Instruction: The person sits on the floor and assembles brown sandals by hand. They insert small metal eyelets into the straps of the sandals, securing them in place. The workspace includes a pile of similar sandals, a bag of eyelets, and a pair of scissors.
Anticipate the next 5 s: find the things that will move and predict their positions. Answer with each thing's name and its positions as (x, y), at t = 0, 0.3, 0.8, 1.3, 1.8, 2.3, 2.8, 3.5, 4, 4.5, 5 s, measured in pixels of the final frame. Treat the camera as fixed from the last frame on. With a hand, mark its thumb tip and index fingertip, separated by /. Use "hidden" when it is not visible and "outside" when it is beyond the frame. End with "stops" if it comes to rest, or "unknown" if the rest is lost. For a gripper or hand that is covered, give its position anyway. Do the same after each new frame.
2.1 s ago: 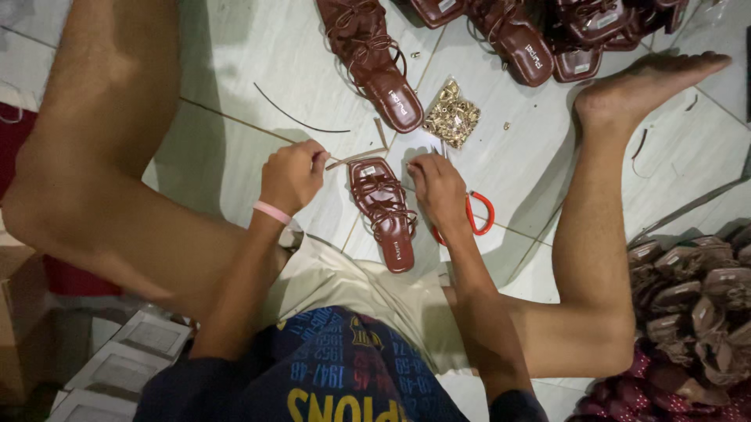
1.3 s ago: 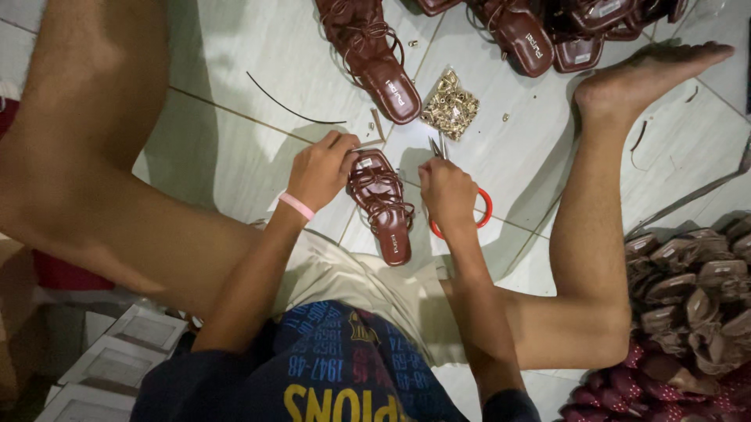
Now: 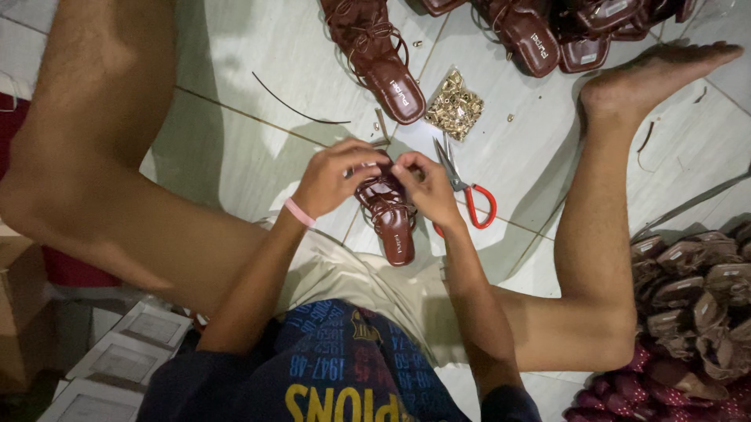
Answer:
left hand: (376, 174)/(381, 162) (371, 187)/(384, 177) (362, 192)/(368, 191) (328, 141)/(329, 136) (294, 102)/(295, 93) (372, 133)/(373, 125) (358, 125)/(364, 112) (358, 172)/(361, 164) stops
right hand: (397, 170)/(396, 170) (385, 188)/(384, 187) (380, 195)/(381, 192) (375, 177)/(378, 170) (374, 176)/(379, 173) (375, 178)/(377, 173) (375, 178)/(379, 173) (374, 181)/(378, 173) (369, 186)/(373, 180) stops

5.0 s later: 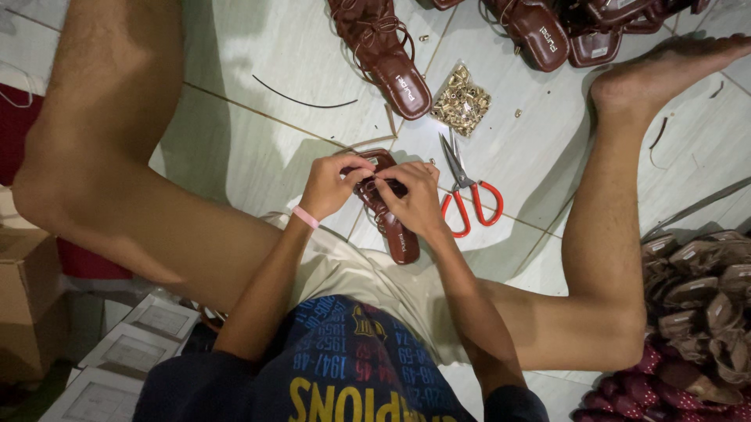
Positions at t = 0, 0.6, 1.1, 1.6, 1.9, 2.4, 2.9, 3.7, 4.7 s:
left hand: (365, 171)/(369, 166) (370, 178)/(371, 173) (365, 171)/(369, 164) (368, 174)/(371, 168) (372, 179)/(374, 174) (375, 187)/(382, 183) (381, 184)/(381, 176) stops

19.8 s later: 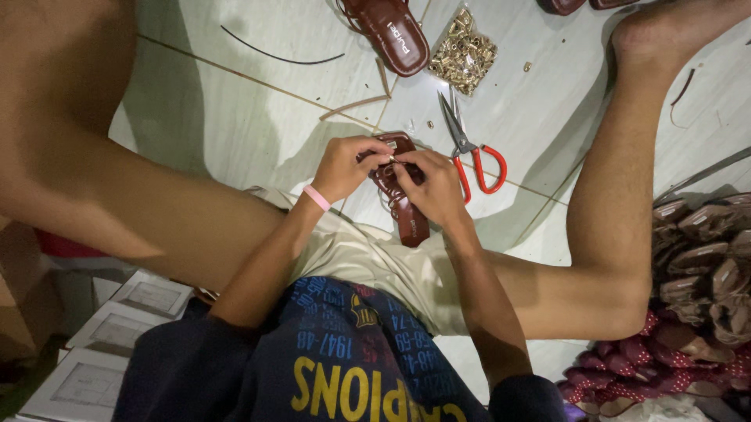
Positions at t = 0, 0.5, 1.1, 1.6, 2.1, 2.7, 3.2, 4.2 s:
left hand: (384, 159)/(387, 151) (387, 160)/(389, 152) (317, 109)/(311, 104) (320, 99)/(321, 99) (397, 196)/(396, 196) (393, 188)/(396, 191) (385, 161)/(385, 144) (389, 157)/(394, 156)
right hand: (397, 168)/(401, 157) (399, 165)/(402, 157) (400, 166)/(405, 153) (403, 163)/(406, 150) (406, 195)/(404, 186) (402, 197)/(404, 191) (414, 170)/(417, 167) (404, 167)/(408, 164)

